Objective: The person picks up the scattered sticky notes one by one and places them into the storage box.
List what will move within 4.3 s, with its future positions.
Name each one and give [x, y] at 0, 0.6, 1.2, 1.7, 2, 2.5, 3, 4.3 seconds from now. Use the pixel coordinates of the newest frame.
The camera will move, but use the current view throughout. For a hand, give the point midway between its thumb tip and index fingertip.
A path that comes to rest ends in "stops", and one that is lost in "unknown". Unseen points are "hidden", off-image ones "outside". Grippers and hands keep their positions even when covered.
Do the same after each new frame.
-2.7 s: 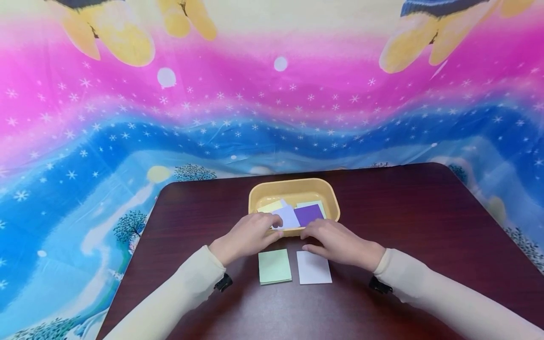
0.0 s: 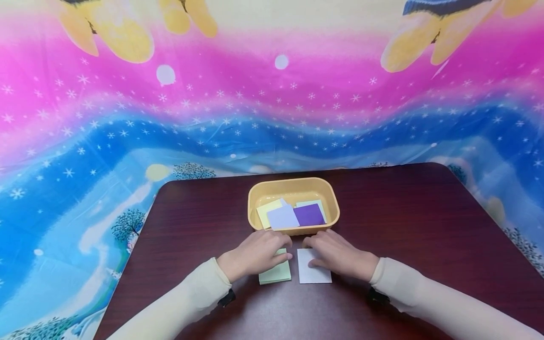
white sticky note pad: [314, 266] [317, 266] [321, 260] [322, 256] [323, 252] [326, 247] [329, 241] [330, 225]
left hand: [293, 254] [294, 255] [296, 254] [298, 254] [299, 253] [301, 250] [304, 246] [305, 233]
right hand: [309, 259] [313, 255] [316, 252] [317, 249] [319, 244] [321, 238] [324, 232] [328, 215]

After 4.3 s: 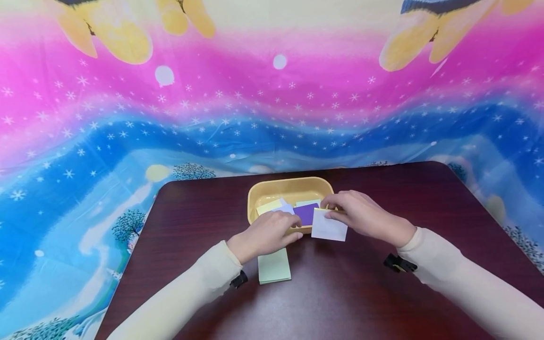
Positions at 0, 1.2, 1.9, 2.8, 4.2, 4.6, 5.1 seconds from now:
white sticky note pad: [330, 225] [320, 210] [314, 203] [313, 209] [309, 214] stops
left hand: [304, 233] [296, 219] [291, 213] [286, 214] stops
right hand: [327, 214] [318, 198] [313, 192] [312, 198] [306, 203] stops

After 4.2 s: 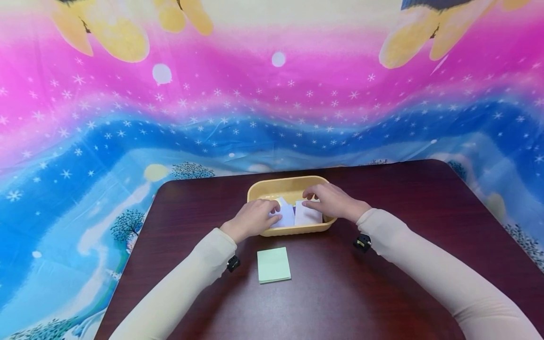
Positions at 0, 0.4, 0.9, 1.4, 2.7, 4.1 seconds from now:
left hand: [282, 215] [283, 215] [283, 216] [281, 216] [286, 223] [287, 235]
right hand: [305, 202] [304, 201] [302, 202] [301, 204] [299, 216] [295, 233]

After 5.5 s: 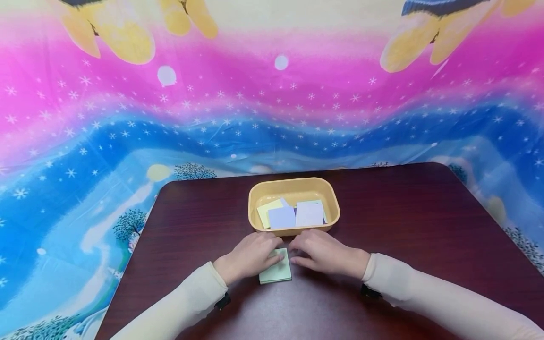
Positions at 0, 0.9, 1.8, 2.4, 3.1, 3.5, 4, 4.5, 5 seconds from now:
left hand: [285, 253] [277, 260] [276, 264] [274, 268] [273, 262] [274, 261] [277, 260] [275, 259] [271, 255]
right hand: [293, 260] [292, 269] [289, 269] [291, 266] [290, 262] [289, 260] [290, 256] [291, 251] [291, 247]

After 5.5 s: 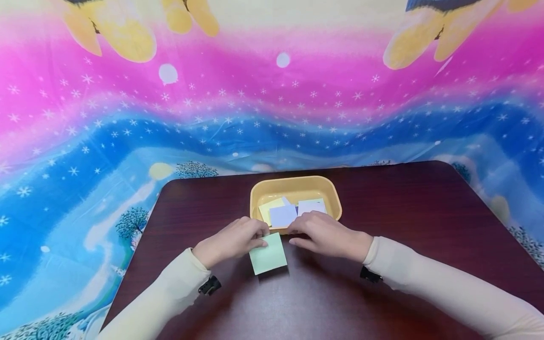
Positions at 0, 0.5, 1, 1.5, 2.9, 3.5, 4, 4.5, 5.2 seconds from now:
light green sticky note pad: [268, 254] [267, 247] [265, 242] [265, 237] [265, 220] [267, 216] [268, 213] [269, 210] [272, 211]
left hand: [269, 245] [268, 240] [266, 233] [266, 228] [266, 212] [269, 206] [270, 203] [272, 200] [275, 200]
right hand: [291, 241] [293, 236] [293, 231] [294, 228] [296, 218] [297, 215] stops

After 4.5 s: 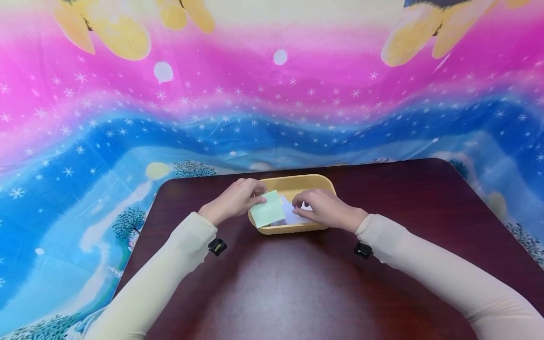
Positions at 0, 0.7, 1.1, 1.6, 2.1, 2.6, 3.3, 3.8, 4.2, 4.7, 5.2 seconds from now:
left hand: [270, 199] [273, 199] [277, 200] [279, 201] [278, 200] [280, 199] [282, 202] [281, 198] stops

